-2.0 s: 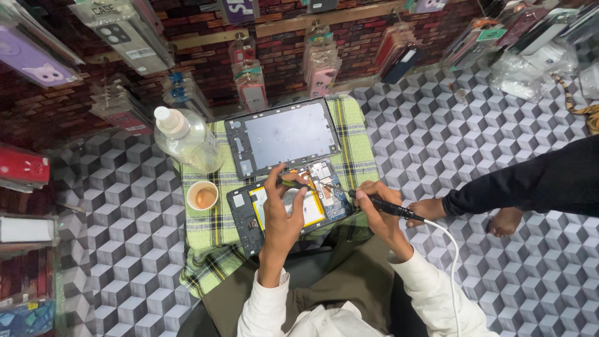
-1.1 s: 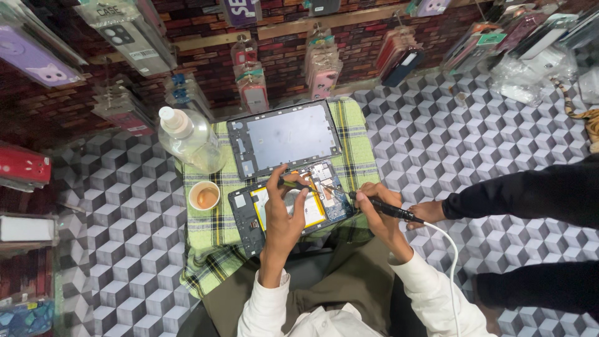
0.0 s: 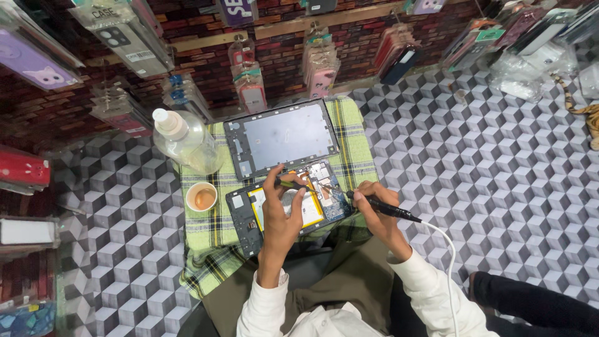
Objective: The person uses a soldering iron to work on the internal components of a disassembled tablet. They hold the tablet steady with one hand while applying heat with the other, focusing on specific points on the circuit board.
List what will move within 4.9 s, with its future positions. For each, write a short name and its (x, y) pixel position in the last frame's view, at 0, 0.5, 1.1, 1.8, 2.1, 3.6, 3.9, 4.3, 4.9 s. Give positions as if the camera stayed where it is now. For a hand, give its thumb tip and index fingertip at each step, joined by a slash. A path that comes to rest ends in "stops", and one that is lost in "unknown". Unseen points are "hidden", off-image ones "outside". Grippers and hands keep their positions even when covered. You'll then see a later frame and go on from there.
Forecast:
black soldering iron with white cord: (382, 207) (381, 207) (380, 206) (380, 206) (380, 206) (382, 202) (383, 199) (382, 199) (381, 192)
right hand: (357, 192)/(361, 199) (356, 192)/(361, 200) (354, 193)/(360, 199) (354, 193)/(359, 200) (354, 194)/(360, 200) (354, 193)/(357, 192) (354, 194)/(361, 192) (354, 198)/(359, 192) (358, 194)/(358, 184)

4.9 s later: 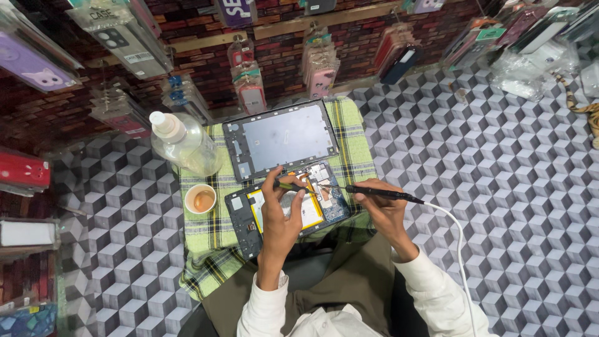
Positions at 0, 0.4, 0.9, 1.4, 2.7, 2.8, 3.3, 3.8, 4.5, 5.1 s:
black soldering iron with white cord: (381, 193) (381, 192) (382, 194) (383, 194) (379, 204) (378, 203) (378, 204) (380, 202) (400, 196) (398, 196)
right hand: (358, 195)/(358, 185) (356, 194)/(357, 184) (354, 194)/(357, 187) (355, 192)/(358, 186) (350, 196)/(356, 192) (349, 197)/(355, 192) (348, 197)/(355, 192) (352, 195)/(355, 192) (372, 187)/(375, 189) (370, 187)/(373, 188)

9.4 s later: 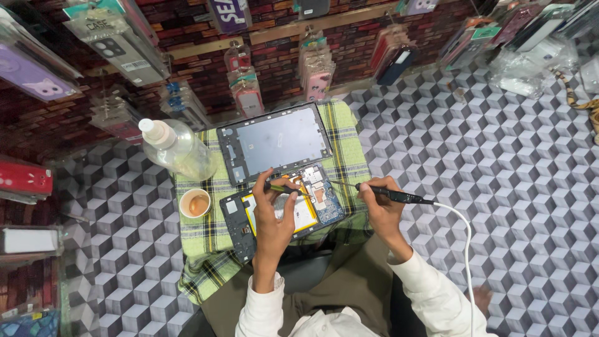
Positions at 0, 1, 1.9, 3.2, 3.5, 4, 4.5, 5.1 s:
black soldering iron with white cord: (392, 195) (391, 195) (384, 198) (373, 202) stops
right hand: (363, 186)/(368, 188) (363, 186)/(367, 188) (358, 186)/(362, 181) (354, 187)/(355, 181) stops

